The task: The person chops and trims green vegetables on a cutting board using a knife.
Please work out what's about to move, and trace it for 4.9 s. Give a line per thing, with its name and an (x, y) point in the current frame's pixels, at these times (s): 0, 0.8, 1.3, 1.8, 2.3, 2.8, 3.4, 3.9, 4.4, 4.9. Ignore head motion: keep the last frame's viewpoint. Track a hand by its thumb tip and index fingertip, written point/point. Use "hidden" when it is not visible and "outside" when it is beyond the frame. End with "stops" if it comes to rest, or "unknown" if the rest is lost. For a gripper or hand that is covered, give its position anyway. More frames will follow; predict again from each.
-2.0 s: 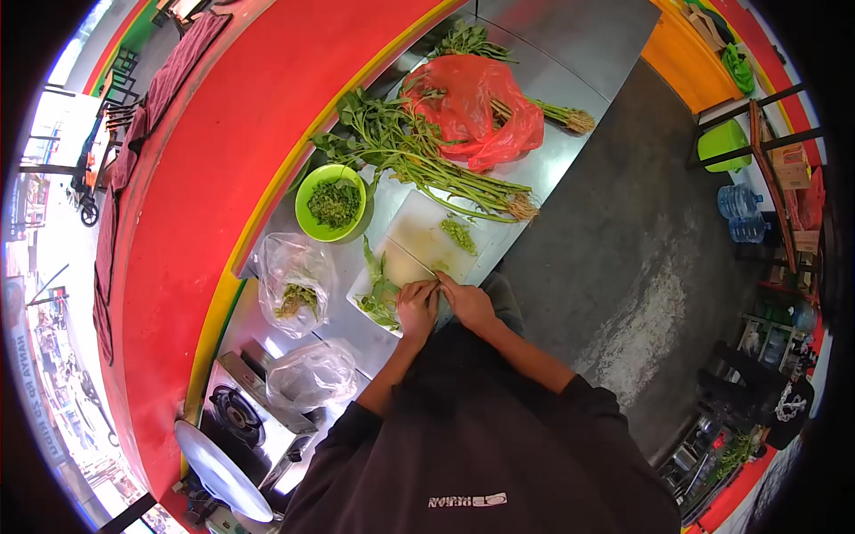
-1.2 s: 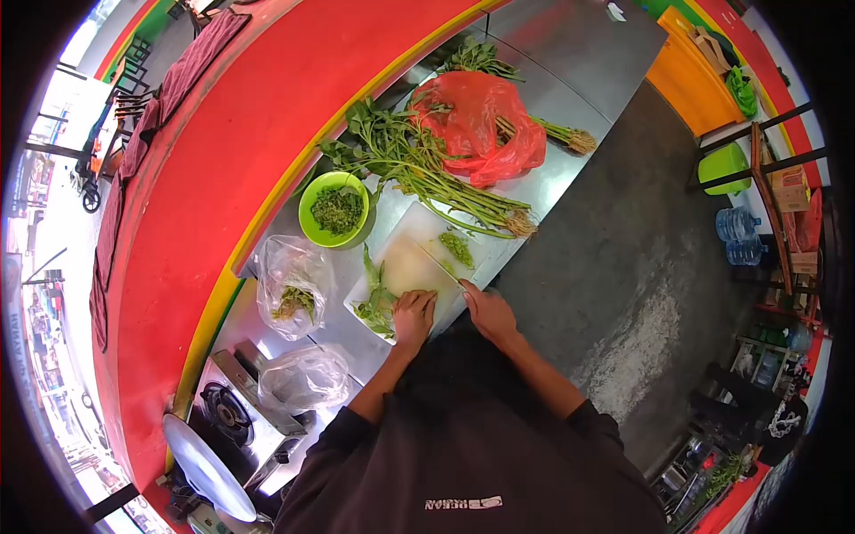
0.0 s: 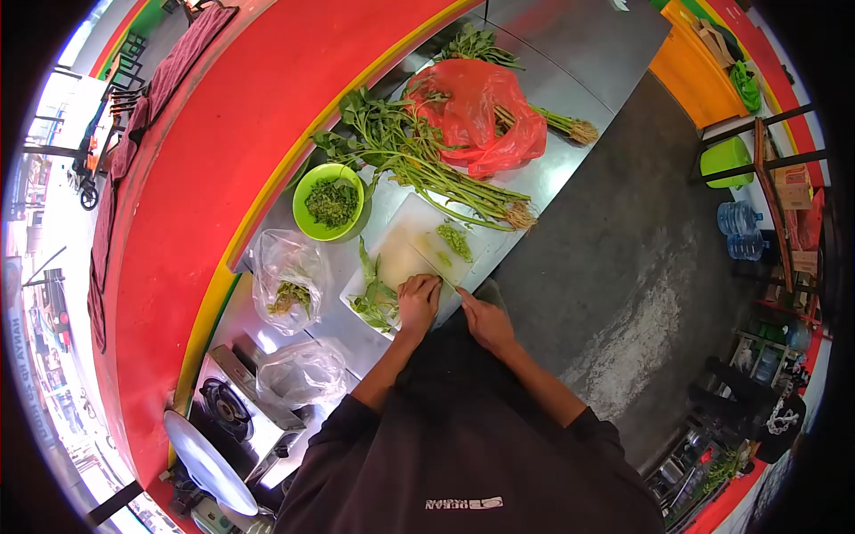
kitchen knife: (438, 271) (433, 269) (424, 261) (424, 265) (424, 264) (422, 263) (424, 270) (419, 266) stops
right hand: (465, 306)/(459, 288) (454, 297)/(450, 281) (452, 296)/(448, 280) (447, 293)/(444, 275) (451, 298)/(447, 282) (448, 298)/(445, 281) (446, 300)/(444, 283) (445, 298)/(442, 281) stops

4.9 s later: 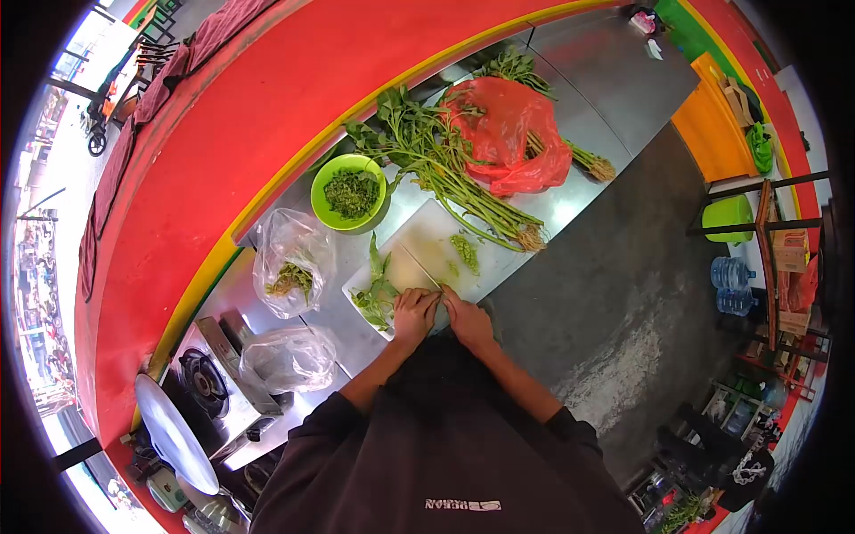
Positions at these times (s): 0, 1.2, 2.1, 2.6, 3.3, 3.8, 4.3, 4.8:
kitchen knife: (425, 270) (448, 276) (435, 266) (435, 268) (433, 267) (435, 271) (436, 277) (430, 270)
right hand: (446, 304)/(444, 286) (462, 309)/(460, 296) (457, 302)/(455, 286) (453, 301)/(452, 284) stops

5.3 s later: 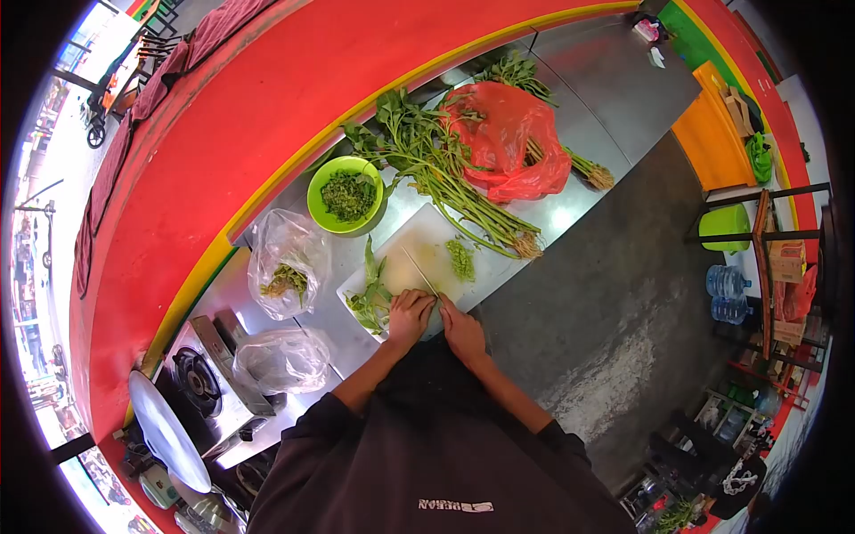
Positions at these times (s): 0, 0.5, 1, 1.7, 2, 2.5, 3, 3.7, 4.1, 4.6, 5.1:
kitchen knife: (423, 275) (434, 274) (445, 270) (447, 279) (440, 275) (447, 281) (445, 278) (438, 271) (434, 270) (427, 264) (426, 263)
small bunch of green stems: (434, 298) (439, 296) (450, 286) (448, 289) (445, 287) stops
left hand: (432, 305)/(433, 299) (435, 304)/(438, 298) (447, 292)/(448, 287) (446, 293)/(445, 288) (444, 293)/(444, 287) (442, 291)/(442, 284) (440, 291)/(443, 284) stops
right hand: (442, 311)/(442, 295) (448, 301)/(448, 288) (464, 300)/(461, 286) (461, 307)/(458, 291) (458, 303)/(456, 286) (463, 307)/(460, 293) (461, 304)/(459, 291) (455, 299)/(452, 284) (451, 298)/(450, 283) (449, 297)/(448, 281) (445, 295)/(444, 279)

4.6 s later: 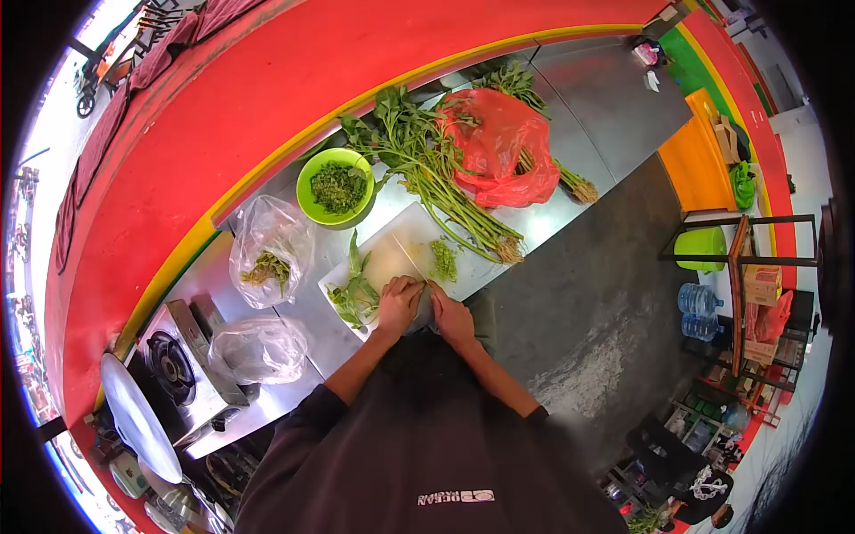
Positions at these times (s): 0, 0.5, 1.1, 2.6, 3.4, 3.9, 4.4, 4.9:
kitchen knife: (412, 262) (410, 260) (412, 262) (422, 279) (416, 273) (412, 272) (403, 263) (408, 273)

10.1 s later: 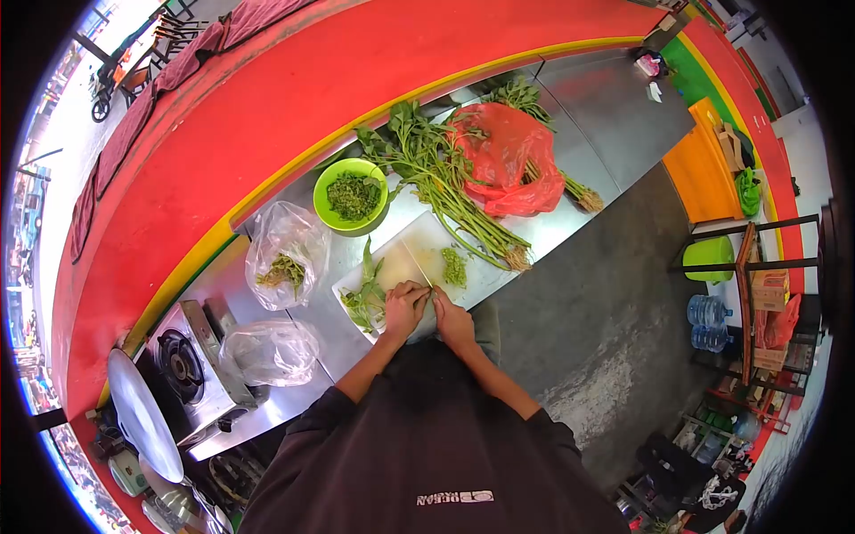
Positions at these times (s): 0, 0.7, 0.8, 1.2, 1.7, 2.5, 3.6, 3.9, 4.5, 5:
kitchen knife: (419, 268) (434, 267) (437, 272) (437, 280) (435, 277) (426, 268) (429, 274) (427, 270) (425, 272) (430, 284)
right hand: (435, 301)/(436, 287) (449, 304)/(448, 291) (448, 305)/(448, 294) (446, 308)/(447, 296) (446, 308)/(447, 296) (440, 306)/(442, 289) (439, 303)/(441, 288) (437, 297)/(438, 284) (437, 301)/(439, 287) (446, 304)/(450, 309)

